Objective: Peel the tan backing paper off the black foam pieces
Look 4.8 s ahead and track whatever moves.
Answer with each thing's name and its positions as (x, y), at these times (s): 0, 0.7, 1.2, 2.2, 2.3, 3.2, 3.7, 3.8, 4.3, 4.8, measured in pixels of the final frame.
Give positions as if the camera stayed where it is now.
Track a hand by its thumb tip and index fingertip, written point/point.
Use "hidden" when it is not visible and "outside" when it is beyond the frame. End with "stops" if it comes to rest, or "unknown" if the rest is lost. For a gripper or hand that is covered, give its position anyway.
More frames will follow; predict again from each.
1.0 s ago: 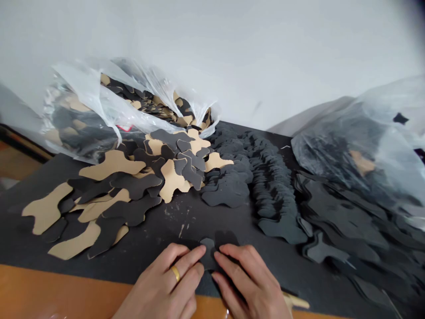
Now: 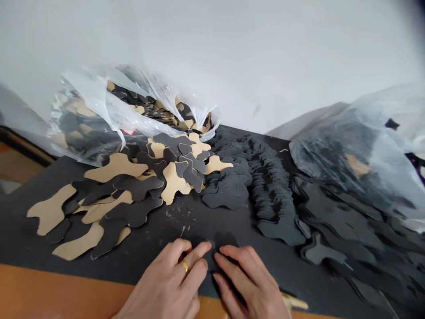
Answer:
black adhesive foam piece: (209, 258) (198, 249) (207, 272) (211, 263) (210, 261) (210, 263) (206, 273) (204, 283) hidden hidden
black foam base piece: hidden (209, 271) (209, 271) (209, 271) (209, 271) (209, 271) (205, 275) (204, 283) hidden hidden
tan backing paper: hidden (200, 247) outside hidden hidden hidden outside stops
left hand: (187, 275)/(206, 271) (189, 259)/(204, 245) (187, 273)/(205, 256) (185, 272)/(191, 283) (186, 271)/(192, 283) (188, 277)/(189, 284) (180, 280)/(204, 248) (181, 286)/(208, 254) (183, 210)/(185, 195) (163, 180)/(169, 177)
right hand: (224, 270)/(214, 260) (220, 250)/(208, 248) outside (247, 293)/(223, 269) (248, 293)/(224, 269) (232, 283)/(220, 270) (225, 272)/(216, 251) (225, 280)/(213, 257) (350, 235)/(359, 210) (236, 205)/(232, 199)

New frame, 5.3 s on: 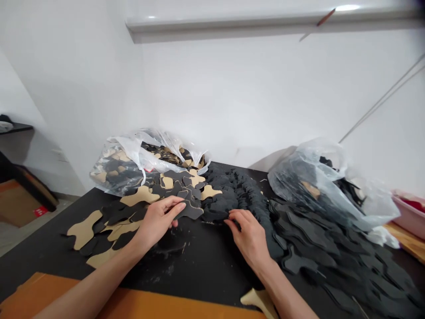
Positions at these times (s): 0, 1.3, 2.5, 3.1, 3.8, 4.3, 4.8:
black adhesive foam piece: (189, 209) (205, 235) (207, 252) (209, 244) (210, 234) (212, 231) (206, 249)
black foam base piece: (218, 214) (204, 248) stops
tan backing paper: hidden hidden hidden (212, 240) (209, 247) (213, 242) (206, 259)
left hand: (187, 203)/(186, 205) (203, 226)/(204, 230) (205, 242)/(209, 240) (206, 243)/(209, 248) (205, 238)/(209, 228) (202, 244)/(207, 239) (194, 256)/(204, 257)
right hand: (231, 217)/(229, 220) (220, 233)/(217, 237) (209, 243)/(212, 249) (212, 241)/(219, 246) (213, 239)/(219, 229) (216, 234)/(222, 231) (218, 261)/(210, 253)

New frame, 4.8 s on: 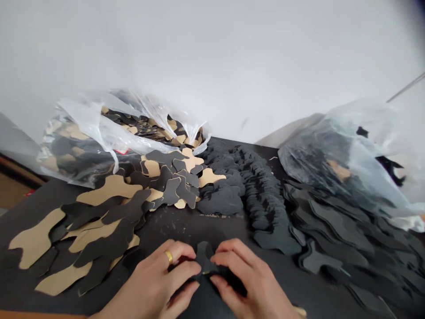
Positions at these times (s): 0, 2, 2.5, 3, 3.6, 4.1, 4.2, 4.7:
black adhesive foam piece: (205, 259) (203, 255) (200, 258) (203, 258) (211, 259) (209, 247) (207, 245) (197, 261)
tan backing paper: (205, 274) (203, 263) (203, 266) (203, 267) (204, 261) (206, 256) (203, 258) (194, 288)
right hand: (221, 273)/(211, 265) (218, 265)/(209, 259) (218, 265)/(208, 258) (219, 268)/(207, 259) (231, 256)/(222, 253) (224, 270)/(219, 257) (222, 264)/(211, 258) (216, 278)/(213, 288)

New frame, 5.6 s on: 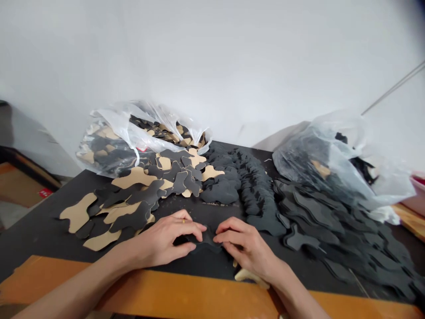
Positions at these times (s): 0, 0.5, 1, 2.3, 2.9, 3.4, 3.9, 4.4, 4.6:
black adhesive foam piece: (207, 239) (207, 236) (206, 235) (211, 248) (189, 247) (171, 245) stops
black foam base piece: (207, 245) (207, 245) (207, 245) (211, 251) (185, 247) (154, 243) stops
black adhesive foam piece: hidden hidden hidden (186, 183) (185, 184) (190, 181) (182, 179) (191, 200) (202, 216)
black foam base piece: (220, 194) (220, 194) (220, 194) (220, 194) (220, 194) (218, 194) (217, 194) (219, 205) (203, 235)
left hand: (191, 245)/(201, 244) (191, 244)/(199, 251) (193, 250)/(193, 256) (200, 247)/(212, 239) (179, 192)/(179, 176) (180, 185)/(176, 186) (174, 176)/(169, 176) (181, 195)/(173, 199) (191, 210)/(180, 213)
right hand: (226, 240)/(213, 243) (224, 244)/(213, 247) (239, 253)/(219, 250) (233, 246)/(229, 252) (235, 209)/(238, 199) (228, 203)/(229, 198) (230, 201)/(228, 203) (226, 212)/(231, 209) (222, 221)/(222, 219)

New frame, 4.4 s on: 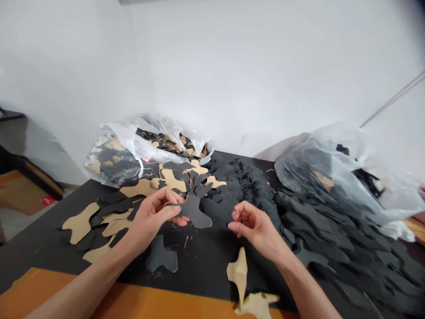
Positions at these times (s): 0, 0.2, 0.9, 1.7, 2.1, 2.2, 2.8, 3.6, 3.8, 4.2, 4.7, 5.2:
black adhesive foam piece: (193, 212) (203, 228) (204, 244) (213, 241) (204, 240) (206, 236) stops
black foam base piece: (220, 218) (204, 249) stops
tan backing paper: hidden hidden hidden (203, 233) (205, 234) (213, 238) (213, 252) hidden hidden hidden hidden hidden
left hand: (182, 206)/(175, 210) (192, 222)/(181, 225) (204, 234)/(199, 240) (201, 228)/(196, 233) (205, 230)/(199, 235) (200, 225)/(198, 228) (200, 249)/(207, 251) (196, 248)/(207, 248) (195, 248)/(207, 247) (195, 243)/(208, 242) (198, 249)/(211, 245) (196, 251)/(208, 246)
right hand: (228, 224)/(232, 221) (224, 234)/(224, 232) (207, 238)/(211, 244) (215, 239)/(206, 236) (219, 233)/(216, 237) (221, 227)/(221, 229) (213, 237)/(221, 231) (221, 253)/(214, 248) (221, 251)/(214, 247) (220, 253)/(212, 245) (221, 249)/(212, 244) (221, 244)/(212, 241)

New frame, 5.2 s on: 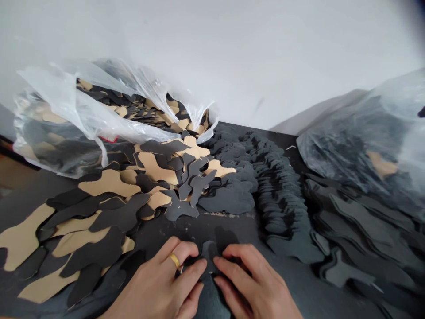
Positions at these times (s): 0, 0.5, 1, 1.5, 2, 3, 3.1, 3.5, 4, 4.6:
black adhesive foam piece: (209, 256) (207, 260) (211, 261) (216, 262) (214, 256) (204, 269) (206, 268) (208, 271) (210, 271) (217, 272)
tan backing paper: hidden (211, 275) (211, 273) (210, 270) (210, 267) (255, 311) (230, 258) (218, 251) (218, 251) (254, 254)
left hand: (191, 275)/(209, 265) (184, 273)/(200, 266) (193, 277)/(216, 264) (196, 276)/(217, 265) (188, 258)/(208, 254) (189, 279)/(207, 262) (188, 280)/(207, 262) (188, 283)/(198, 288) (189, 282)/(194, 294) (191, 281)/(191, 294)
right hand: (228, 270)/(214, 260) (228, 275)/(213, 264) (226, 275)/(211, 265) (233, 263)/(228, 266) (232, 269)/(227, 260) outside (249, 295)/(239, 273) (242, 280)/(224, 281) (240, 283)/(224, 284) (263, 305)/(241, 283)

